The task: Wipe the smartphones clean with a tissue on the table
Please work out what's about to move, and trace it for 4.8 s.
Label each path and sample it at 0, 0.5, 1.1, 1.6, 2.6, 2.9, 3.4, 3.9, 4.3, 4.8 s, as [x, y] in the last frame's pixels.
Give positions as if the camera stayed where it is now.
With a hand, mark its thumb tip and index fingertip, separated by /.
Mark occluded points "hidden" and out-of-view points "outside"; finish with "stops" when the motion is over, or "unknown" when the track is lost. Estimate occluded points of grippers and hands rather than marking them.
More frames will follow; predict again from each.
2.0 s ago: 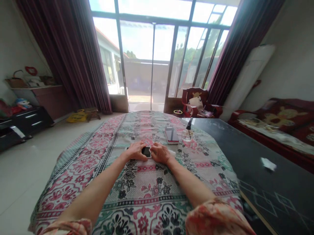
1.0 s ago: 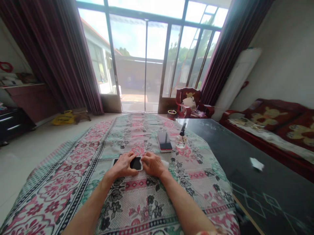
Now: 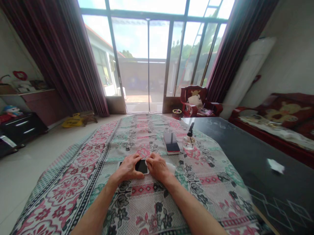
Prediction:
white smartphone with black screen: [137, 166] [137, 167] [137, 167] [137, 164] [131, 164] [129, 164] [133, 164] [135, 164] [133, 164] [129, 165]
white tissue: [170, 168] [170, 169] [167, 164] [167, 164] [153, 159] [147, 158] [156, 160] [167, 161] [157, 158] [146, 157]
left hand: [142, 177]/[143, 161] [141, 178]/[143, 161] [129, 177]/[134, 160] [130, 172]/[130, 153] [124, 171]/[124, 158] stops
right hand: [147, 162]/[148, 165] [147, 167]/[146, 171] [147, 158]/[145, 160] [148, 157]/[146, 158] [133, 155]/[134, 158] [127, 154]/[127, 157] [136, 155]/[137, 158] [146, 156]/[147, 161] [136, 154]/[138, 159] [125, 153]/[126, 157]

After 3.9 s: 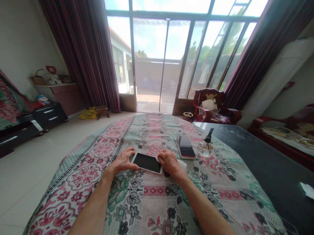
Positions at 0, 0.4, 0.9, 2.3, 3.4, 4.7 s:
white smartphone with black screen: [147, 163] [144, 163] [140, 163] [149, 162] stops
white tissue: [181, 165] [170, 161] [158, 157] [185, 167] [188, 172] [183, 173]
right hand: [159, 156]/[160, 161] [149, 153]/[150, 158] [138, 151]/[139, 154] [162, 157]/[162, 161] [163, 161]/[164, 165] [160, 164]/[159, 166]

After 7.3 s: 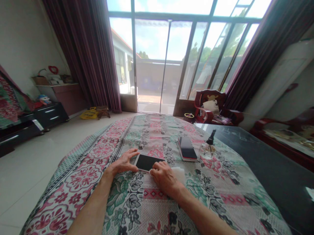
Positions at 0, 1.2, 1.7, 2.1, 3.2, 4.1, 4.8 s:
white tissue: [178, 174] [181, 177] [170, 174] [164, 172] [167, 174] [171, 173] [171, 175]
right hand: [151, 174]/[153, 176] [154, 173]/[155, 177] [144, 172]/[146, 175] [139, 170]/[141, 173] [141, 173]/[143, 173] [147, 170]/[148, 173] [147, 170]/[146, 172]

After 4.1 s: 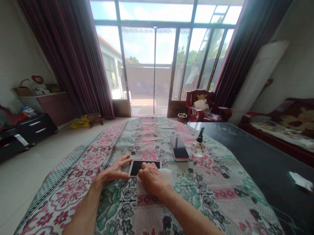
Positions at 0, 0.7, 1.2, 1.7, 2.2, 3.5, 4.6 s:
white tissue: [165, 175] [164, 178] [157, 176] [169, 178] [183, 180] [164, 178] [184, 180]
right hand: [140, 175]/[141, 178] [140, 175]/[139, 177] [131, 177]/[132, 177] [145, 176]/[145, 178] [157, 176]/[156, 179] [138, 176]/[139, 178] [159, 175]/[157, 179]

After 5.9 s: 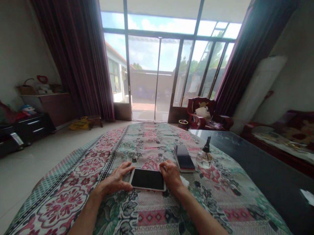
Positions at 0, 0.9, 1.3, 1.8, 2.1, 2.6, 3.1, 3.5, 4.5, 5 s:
white tissue: [184, 182] [172, 186] [162, 183] [147, 176] [159, 173] [158, 175] [159, 173] [157, 180] [157, 178] [177, 194]
left hand: [131, 188]/[135, 168] [130, 188]/[134, 170] [132, 185]/[136, 170] [131, 185]/[135, 173] [131, 184]/[132, 173] [131, 184]/[133, 166] [129, 184]/[133, 166] [129, 184]/[133, 167] [132, 184]/[135, 165] [141, 191]/[146, 168]
right hand: [162, 166]/[159, 168] [164, 174]/[162, 176] [156, 172]/[153, 175] [142, 166]/[138, 167] [137, 164]/[135, 164] [133, 174]/[132, 178] [136, 167]/[135, 171] [130, 178]/[129, 182] [152, 170]/[148, 172] [163, 173]/[159, 174]

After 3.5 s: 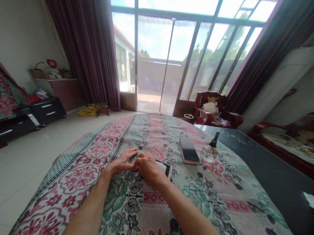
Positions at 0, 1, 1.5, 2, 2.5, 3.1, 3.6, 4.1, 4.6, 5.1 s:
white smartphone with black screen: [156, 168] [154, 168] [155, 169] [147, 163] [146, 163] [145, 159] [135, 159] [144, 163] [153, 168] [153, 167]
white tissue: [161, 168] [162, 165] [180, 181] [174, 178] stops
left hand: [136, 168]/[140, 154] [138, 169]/[141, 152] [147, 175]/[152, 156] [140, 170]/[144, 153] [153, 174]/[155, 157] [149, 167]/[152, 152] [143, 158]/[137, 149] unknown
right hand: [136, 163]/[136, 167] [158, 158]/[154, 159] [168, 162]/[164, 163] [166, 157]/[163, 156] stops

